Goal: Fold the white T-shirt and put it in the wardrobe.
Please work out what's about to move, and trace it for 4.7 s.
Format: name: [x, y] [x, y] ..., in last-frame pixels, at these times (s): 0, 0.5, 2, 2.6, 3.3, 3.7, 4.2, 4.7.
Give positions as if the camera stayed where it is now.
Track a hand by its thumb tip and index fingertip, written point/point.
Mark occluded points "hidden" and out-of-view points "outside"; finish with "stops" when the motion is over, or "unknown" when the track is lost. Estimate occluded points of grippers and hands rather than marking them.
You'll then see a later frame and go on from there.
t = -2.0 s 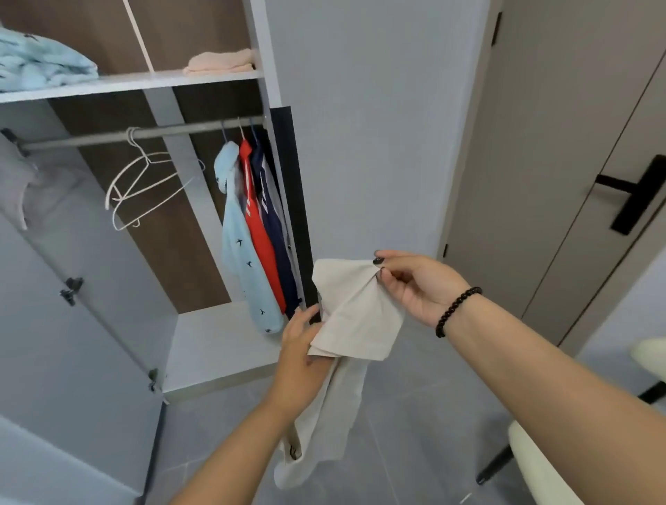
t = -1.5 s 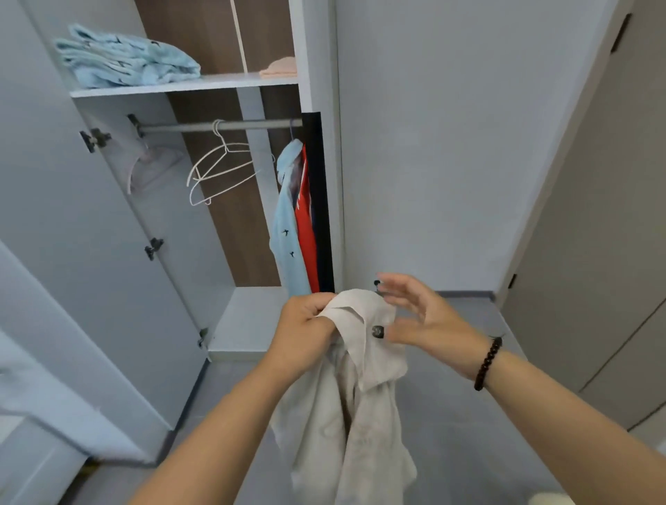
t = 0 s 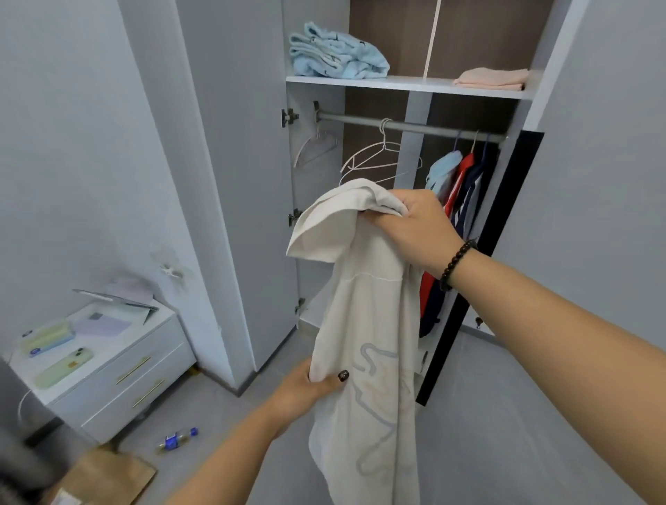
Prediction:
white T-shirt: [366, 344] [255, 393] [201, 413] [195, 472] [192, 432] [192, 439] outside hidden
left hand: [354, 375]/[351, 364] [262, 291]/[272, 302] [17, 361]/[11, 374] [25, 463]/[20, 443] outside outside unknown
right hand: [363, 208]/[376, 226] [302, 288]/[299, 272] [201, 306]/[206, 286] [195, 285]/[210, 281] [221, 211]/[247, 230] [211, 193]/[250, 219] [6, 197]/[138, 237] unknown

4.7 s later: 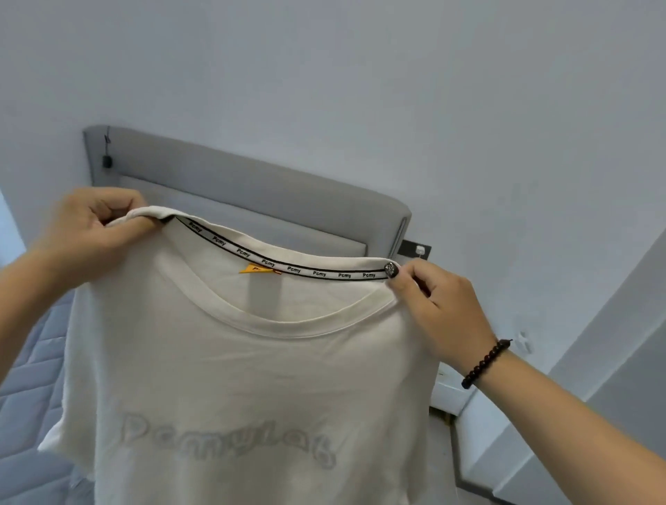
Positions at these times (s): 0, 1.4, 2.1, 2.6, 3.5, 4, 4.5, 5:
white T-shirt: [245, 390] [255, 373] [246, 381] [234, 384] [188, 425] [168, 456] [176, 450] [181, 439]
left hand: [156, 217]/[143, 236] [208, 432]/[199, 419] [202, 466]/[206, 438] [174, 479]/[195, 459] [59, 478]/[99, 465] outside/[67, 497] [160, 497]/[173, 466] [188, 473]/[197, 444]
right hand: [390, 270]/[397, 298] [232, 472]/[243, 444] [245, 473]/[231, 448] [256, 462]/[251, 445] outside outside outside outside

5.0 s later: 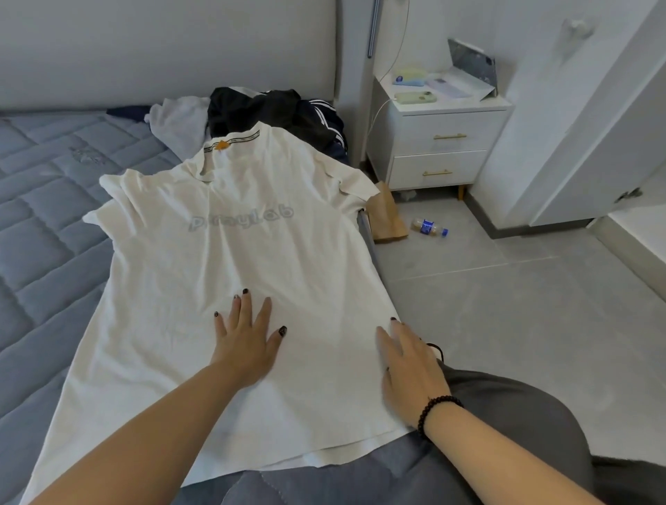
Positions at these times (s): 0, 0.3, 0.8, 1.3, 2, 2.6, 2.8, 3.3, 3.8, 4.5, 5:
white T-shirt: [239, 297] [241, 274] [244, 243] [243, 234] [249, 228] [245, 236] [246, 236] [248, 239] [249, 238] [242, 228] [235, 226]
left hand: [280, 326]/[265, 294] [287, 275]/[273, 251] [292, 260]/[280, 242] [293, 265]/[282, 243] [291, 264]/[281, 243] [291, 265]/[280, 243] [291, 263]/[280, 243] [291, 265]/[280, 244] [292, 264]/[281, 244] [291, 265]/[280, 246] [204, 242]/[195, 227]
right hand: [389, 362]/[381, 319] [334, 315]/[333, 283] [353, 199]/[370, 192] [370, 164]/[370, 168] [391, 178]/[393, 181] [369, 214]/[366, 220] [387, 202]/[388, 207] [377, 227]/[382, 236] [360, 216]/[359, 220] [283, 206]/[284, 195] [281, 224]/[284, 204]

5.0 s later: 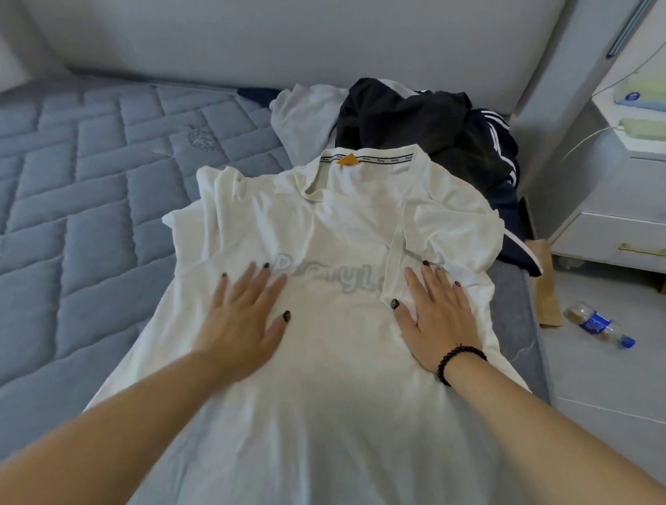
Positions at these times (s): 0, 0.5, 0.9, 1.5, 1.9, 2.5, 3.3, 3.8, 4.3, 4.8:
white T-shirt: [333, 333] [333, 333] [284, 256] [262, 252] [252, 251] [296, 252] [352, 260] [358, 277] [367, 255] [362, 261]
left hand: [281, 307]/[277, 273] [181, 270]/[144, 267] [157, 222]/[142, 219] [184, 225]/[159, 204] [181, 227]/[177, 224] [170, 203]/[169, 206] [240, 250]/[247, 225] [262, 182]/[275, 167] [307, 200]/[309, 166] [308, 181]/[305, 185]
right hand: [399, 303]/[411, 267] [242, 280]/[249, 243] [233, 280]/[247, 238] [193, 157]/[210, 158] [167, 166]/[162, 160] [229, 140]/[228, 139] [283, 235]/[287, 210] [302, 216]/[305, 202] [318, 219]/[307, 199] [413, 175]/[418, 175]

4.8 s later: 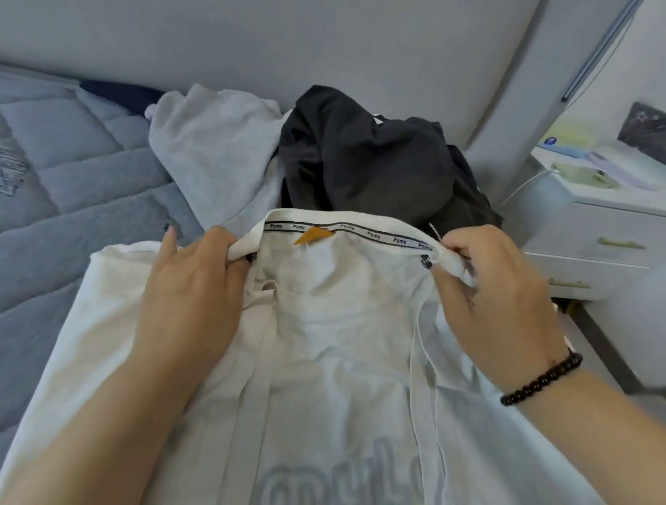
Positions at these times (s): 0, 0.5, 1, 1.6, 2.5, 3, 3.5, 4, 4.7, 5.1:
white T-shirt: [333, 375] outside outside hidden hidden hidden hidden hidden hidden hidden
left hand: [234, 257]/[228, 266] [267, 293]/[253, 291] [209, 428]/[215, 408] unknown
right hand: [441, 255]/[445, 253] [389, 398]/[414, 412] [459, 473]/[426, 448] unknown

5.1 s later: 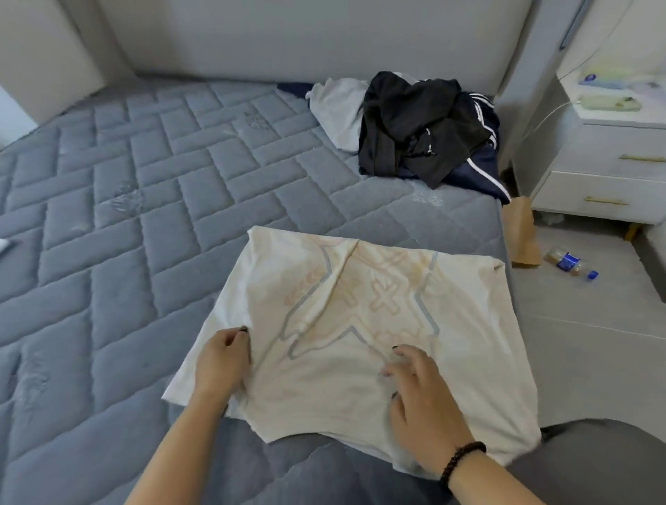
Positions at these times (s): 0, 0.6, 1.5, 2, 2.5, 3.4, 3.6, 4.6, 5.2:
white T-shirt: [364, 338] [364, 336] [365, 339] [365, 339] [364, 340] [413, 375] [426, 363] [363, 326] [358, 352]
left hand: [241, 332]/[246, 349] [193, 359]/[198, 364] [316, 300]/[309, 273] [327, 304]/[313, 275] [431, 390]/[409, 342] [476, 276]/[461, 263] [481, 262]/[464, 260] [343, 218]/[345, 217] [300, 267]/[291, 290]
right hand: [397, 400]/[382, 379] [376, 409]/[359, 384] [371, 386]/[392, 330] [372, 420]/[354, 398] [500, 359]/[515, 357] [504, 406]/[518, 406] [535, 403]/[554, 406] [351, 344]/[368, 354] [271, 407]/[265, 392]

